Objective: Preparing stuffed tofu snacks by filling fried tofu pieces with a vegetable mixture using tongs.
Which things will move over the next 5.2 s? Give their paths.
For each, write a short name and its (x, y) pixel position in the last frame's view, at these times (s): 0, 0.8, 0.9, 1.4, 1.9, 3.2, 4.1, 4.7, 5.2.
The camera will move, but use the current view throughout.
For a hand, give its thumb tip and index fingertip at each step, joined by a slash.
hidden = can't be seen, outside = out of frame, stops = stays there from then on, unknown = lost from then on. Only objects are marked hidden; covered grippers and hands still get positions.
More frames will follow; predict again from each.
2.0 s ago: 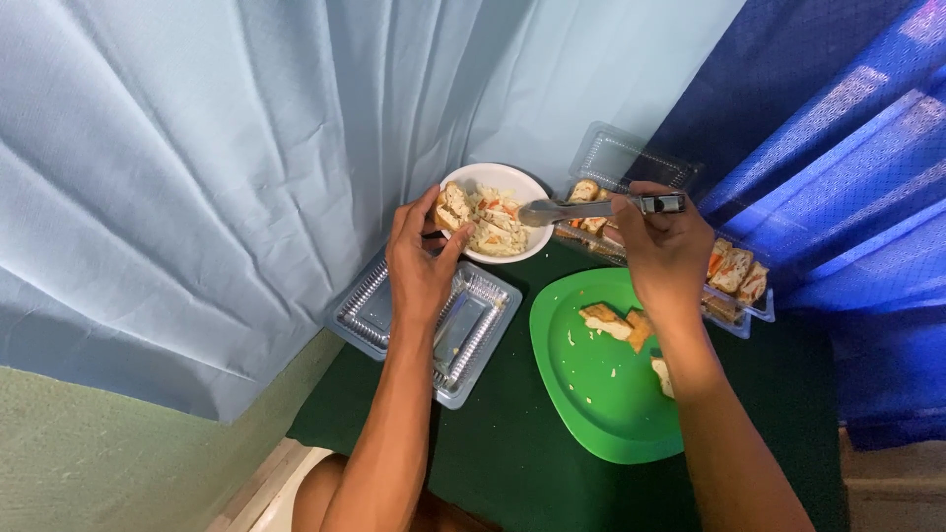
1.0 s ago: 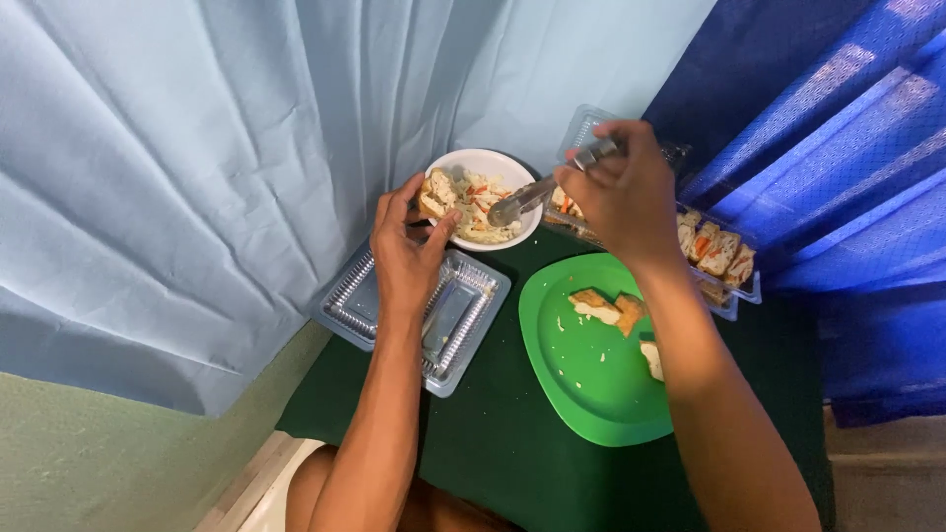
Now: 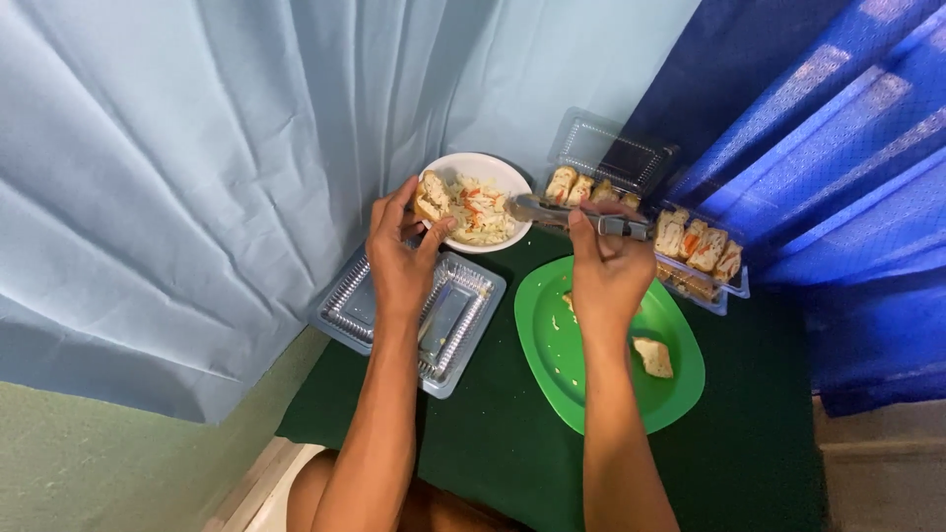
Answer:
metal tongs: (579, 219) (569, 221) (564, 222) (583, 224) (582, 219) (542, 219) (556, 229) (566, 231) (573, 229)
right hand: (579, 219)/(580, 234) (561, 218)/(584, 217) (554, 219)/(578, 214) (591, 222)/(611, 220) (582, 216)/(609, 211) (562, 219)/(583, 218) (558, 226)/(589, 219) (573, 227)/(594, 226) (575, 226)/(605, 223)

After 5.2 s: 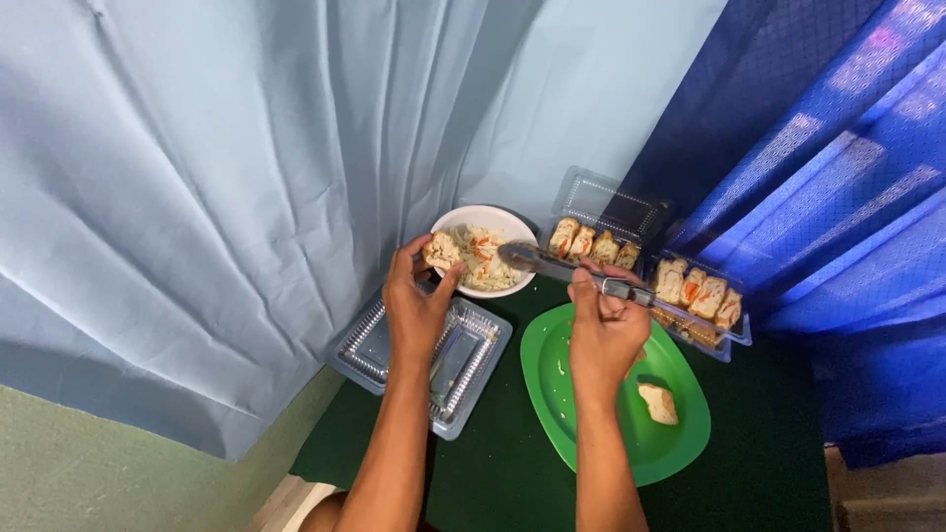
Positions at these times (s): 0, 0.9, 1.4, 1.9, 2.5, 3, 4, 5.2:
metal tongs: (576, 275) (580, 275) (537, 280) (534, 281) (561, 239) (541, 250) (550, 259) (564, 254)
fried tofu piece: (440, 253) (449, 254) (447, 257) (449, 259) (448, 231) (448, 226) (436, 232) (449, 238)
left hand: (467, 268)/(431, 237) (469, 274)/(442, 234) (465, 281)/(442, 235) (458, 269)/(450, 243) (449, 235)/(439, 213) (460, 235)/(437, 211) (453, 234)/(434, 215) (441, 239)/(431, 222)
right hand: (579, 272)/(606, 270) (589, 275)/(616, 273) (545, 289)/(567, 275) (533, 282)/(559, 276) (561, 237)/(586, 225) (533, 250)/(554, 241) (549, 257)/(574, 253) (577, 250)/(601, 251)

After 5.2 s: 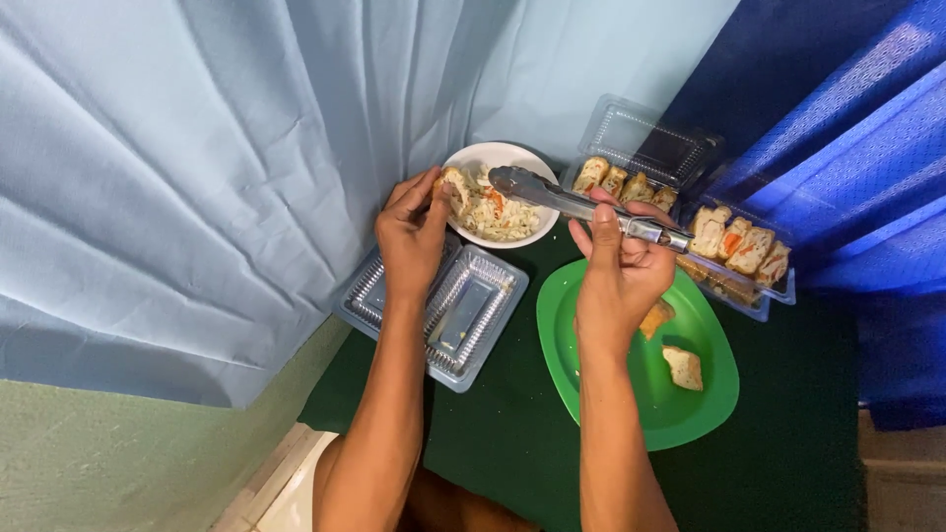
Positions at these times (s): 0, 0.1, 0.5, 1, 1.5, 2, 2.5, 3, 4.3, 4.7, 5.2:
metal tongs: (588, 210) (583, 209) (551, 215) (560, 217) (578, 209) (543, 221) (586, 213) (556, 221) (566, 217) stops
fried tofu piece: (455, 188) (453, 186) (454, 190) (471, 190) (456, 179) (440, 169) (440, 176) (440, 176) (459, 184) (463, 190) (470, 194)
left hand: (445, 188)/(435, 168) (445, 186)/(435, 167) (437, 183)/(438, 169) (479, 225)/(468, 154) (472, 214)/(445, 152) (460, 199)/(418, 142) (459, 207)/(421, 150) (459, 209)/(422, 150) (476, 220)/(447, 155) (480, 230)/(455, 161) (487, 226)/(459, 160)
right hand: (605, 205)/(634, 206) (609, 207)/(632, 208) (564, 213)/(592, 211) (565, 214)/(594, 210) (591, 211)/(623, 207) (542, 215)/(570, 211) (601, 208)/(627, 208) (559, 211)/(586, 209) (577, 213)/(609, 209) stops

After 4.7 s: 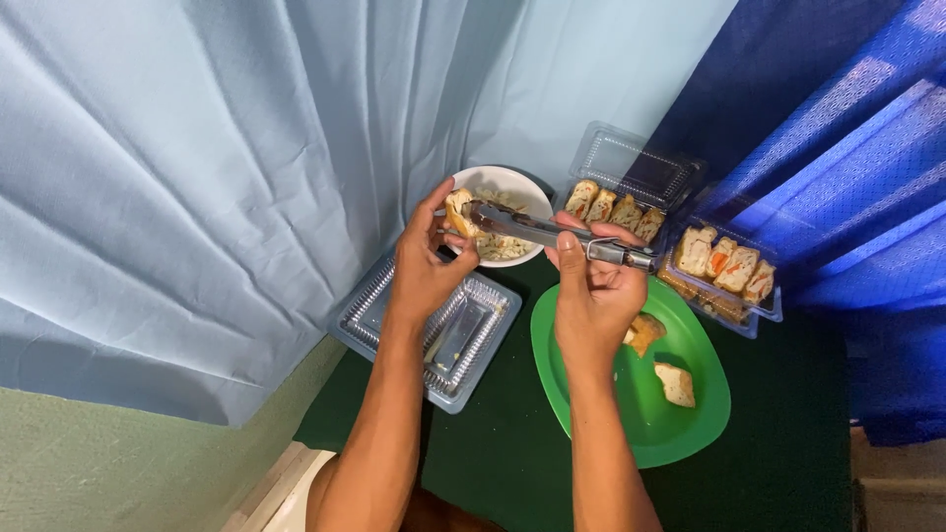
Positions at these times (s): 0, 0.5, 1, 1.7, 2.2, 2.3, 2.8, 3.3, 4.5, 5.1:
metal tongs: (559, 236) (561, 237) (580, 232) (540, 224) (553, 229) (582, 224) (532, 219) (565, 205) (588, 187) (549, 185)
fried tofu piece: (460, 213) (467, 217) (444, 204) (440, 204) (439, 202) (438, 202) (441, 204) (439, 205) (448, 206) (451, 211)
left hand: (476, 251)/(452, 186) (483, 247)/(455, 185) (464, 228)/(422, 179) (462, 221)/(415, 178) (464, 222)/(416, 180) (460, 222)/(413, 181) (462, 222)/(411, 179) (463, 224)/(412, 181) (467, 229)/(425, 183) (478, 232)/(436, 190)
right hand: (567, 234)/(598, 230) (567, 237)/(597, 231) (587, 228)/(621, 225) (544, 214)/(561, 211) (551, 228)/(572, 220) (581, 221)/(601, 217) (531, 213)/(555, 213) (561, 198)/(575, 195) (588, 186)/(607, 173) (547, 179)/(572, 163)

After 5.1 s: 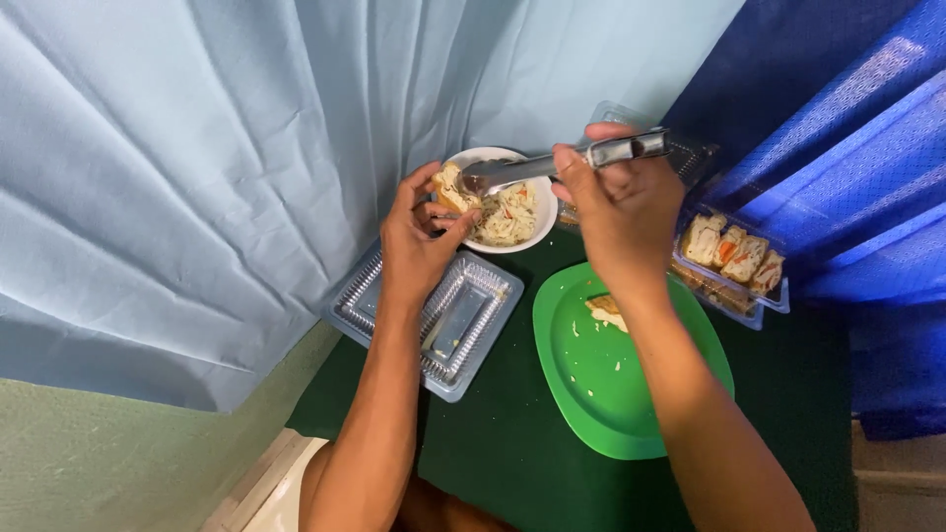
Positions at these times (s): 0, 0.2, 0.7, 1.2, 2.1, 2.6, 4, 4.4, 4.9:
metal tongs: (562, 163) (566, 161) (592, 188) (612, 183) (582, 177) (608, 194) (571, 177) (560, 184) (572, 179)
right hand: (560, 155)/(586, 139) (568, 155)/(599, 135) (589, 184)/(612, 169) (616, 176)/(637, 162) (590, 172)/(614, 152) (607, 190)/(633, 170) (572, 170)/(599, 151) (558, 185)/(582, 167) (568, 180)/(601, 158)

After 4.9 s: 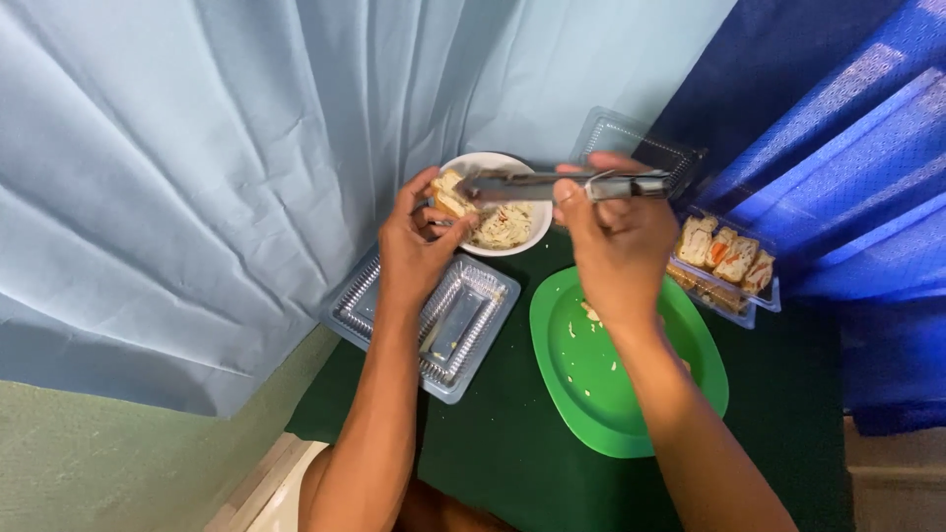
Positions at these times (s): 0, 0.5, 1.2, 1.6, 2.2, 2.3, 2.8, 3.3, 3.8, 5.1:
metal tongs: (565, 185) (578, 204) (575, 184) (575, 184) (559, 188) (565, 184) (561, 187) (558, 191) (557, 190) (549, 200)
right hand: (561, 186)/(593, 164) (565, 205)/(592, 187) (583, 181)/(611, 161) (583, 182)/(612, 165) (562, 187)/(591, 164) (569, 184)/(597, 162) (558, 189)/(587, 166) (546, 197)/(577, 172) (554, 193)/(581, 169) (544, 204)/(569, 179)

